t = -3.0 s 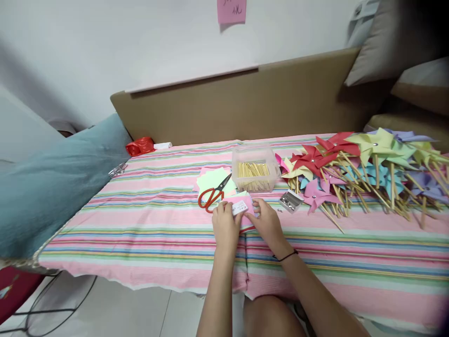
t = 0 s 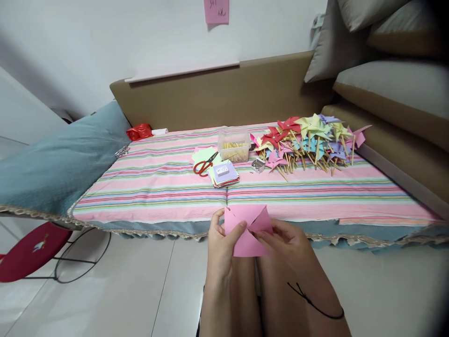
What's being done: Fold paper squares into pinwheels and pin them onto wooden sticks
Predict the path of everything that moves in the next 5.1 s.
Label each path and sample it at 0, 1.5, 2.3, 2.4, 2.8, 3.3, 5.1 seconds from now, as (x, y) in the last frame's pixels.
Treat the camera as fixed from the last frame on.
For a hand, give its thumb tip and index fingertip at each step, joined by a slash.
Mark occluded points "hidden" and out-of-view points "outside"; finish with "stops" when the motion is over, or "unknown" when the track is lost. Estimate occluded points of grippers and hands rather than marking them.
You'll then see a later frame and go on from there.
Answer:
pink paper square: (248, 229) (192, 185) (192, 185) (192, 185) (203, 182) (199, 186) (199, 186)
purple paper square: (225, 173) (223, 173) (224, 174) (223, 174) (224, 174) (223, 174) (276, 171)
left hand: (248, 221)/(231, 210) (212, 177)/(210, 175) (208, 176)/(205, 174) (201, 178)/(201, 176) (204, 185)/(199, 178) (198, 173)/(197, 173) (208, 171)/(207, 169)
right hand: (258, 232)/(254, 227) (229, 174)/(230, 171) (228, 176)/(230, 171) (228, 175)/(231, 171) (229, 175)/(231, 172) (229, 175)/(231, 171) (277, 179)/(280, 176)

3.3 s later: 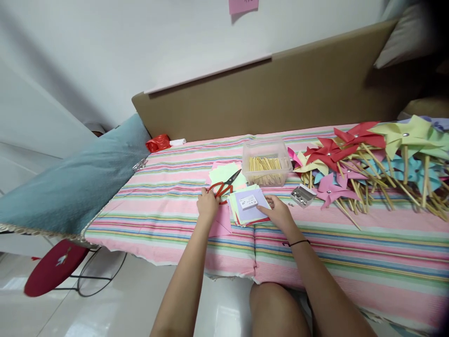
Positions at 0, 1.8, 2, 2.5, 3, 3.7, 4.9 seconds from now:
purple paper square: (252, 204) (374, 239) (447, 307) hidden hidden hidden hidden
red-handled scissors: (224, 185) (223, 194) (224, 198) stops
left hand: (217, 198)/(217, 197) (231, 206)/(230, 201) (245, 238)/(245, 236) outside unknown
right hand: (260, 205)/(262, 199) (378, 258)/(375, 243) (435, 333)/(422, 295) outside unknown

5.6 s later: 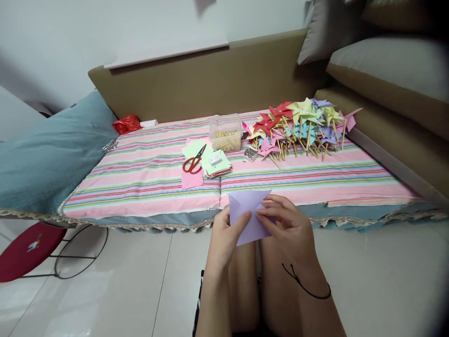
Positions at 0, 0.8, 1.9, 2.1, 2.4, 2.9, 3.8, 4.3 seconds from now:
purple paper square: (250, 214) (250, 215) (254, 226) (256, 227) (256, 228) stops
left hand: (251, 211)/(250, 209) (250, 213)/(248, 213) (244, 216)/(251, 213) (250, 214)/(259, 216) (258, 220)/(250, 208) (251, 216)/(243, 207) (248, 218)/(244, 206) (251, 218)/(247, 207)
right hand: (260, 213)/(257, 213) (256, 217)/(255, 218) (257, 216)/(271, 201) (258, 217)/(270, 201) (257, 218)/(269, 201) (252, 220)/(264, 200) stops

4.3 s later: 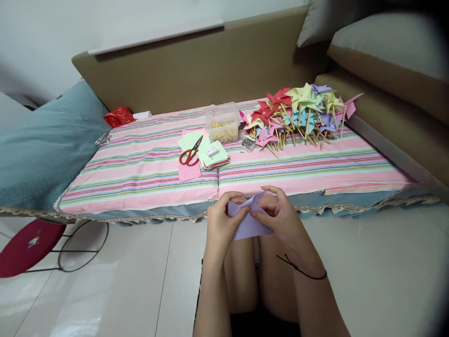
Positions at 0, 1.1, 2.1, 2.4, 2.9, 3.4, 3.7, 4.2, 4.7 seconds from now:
left hand: (249, 207)/(244, 196) (249, 205)/(236, 193) (239, 209)/(238, 210) (244, 210)/(241, 212) (251, 209)/(243, 212) (253, 207)/(244, 210) (253, 206)/(243, 209) (251, 206)/(225, 191) (254, 209)/(230, 189)
right hand: (251, 211)/(260, 189) (252, 209)/(262, 190) (255, 209)/(269, 190) (255, 209)/(267, 189) (255, 208)/(266, 188) (255, 208)/(267, 188) (256, 206)/(267, 188) (257, 203)/(266, 185) (255, 207)/(267, 186)

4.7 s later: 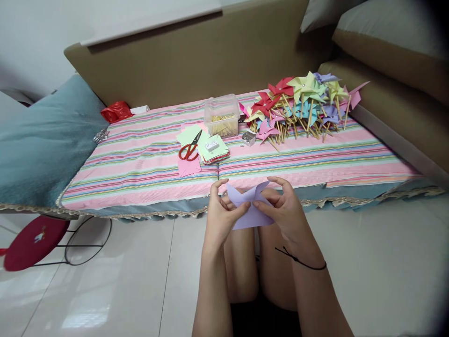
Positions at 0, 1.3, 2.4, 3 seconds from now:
purple paper square: (250, 205) (231, 189) (242, 188) (246, 188)
left hand: (254, 203)/(230, 183) (230, 189)/(208, 190) (243, 189)/(218, 189) (247, 188)/(221, 188)
right hand: (255, 201)/(267, 180) (240, 195)/(240, 193) (248, 190)/(261, 181) (251, 188)/(268, 181)

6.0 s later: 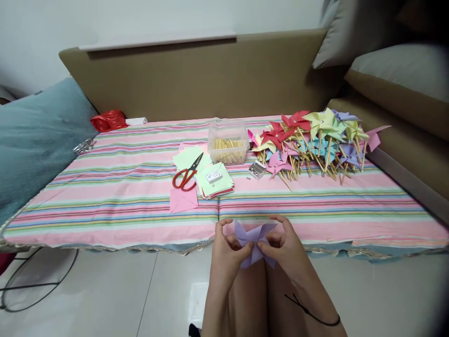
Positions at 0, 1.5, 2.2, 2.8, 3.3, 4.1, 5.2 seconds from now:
purple paper square: (254, 242) (237, 241) (267, 302) (273, 310) (271, 307) (271, 304) (284, 323)
small metal pin: hidden (279, 218) (283, 318) (287, 323) (284, 315) (284, 312) hidden
left hand: (255, 243)/(233, 224) (236, 237)/(211, 230) (271, 302)/(223, 273) (286, 323)/(231, 285) (284, 321)/(230, 285) (281, 318)/(237, 282) (289, 330)/(240, 289)
right hand: (258, 240)/(267, 218) (283, 215)/(282, 220) (293, 321)/(291, 331) (291, 316)/(294, 332) (291, 309)/(292, 326) (287, 313)/(289, 320) outside/(314, 277)

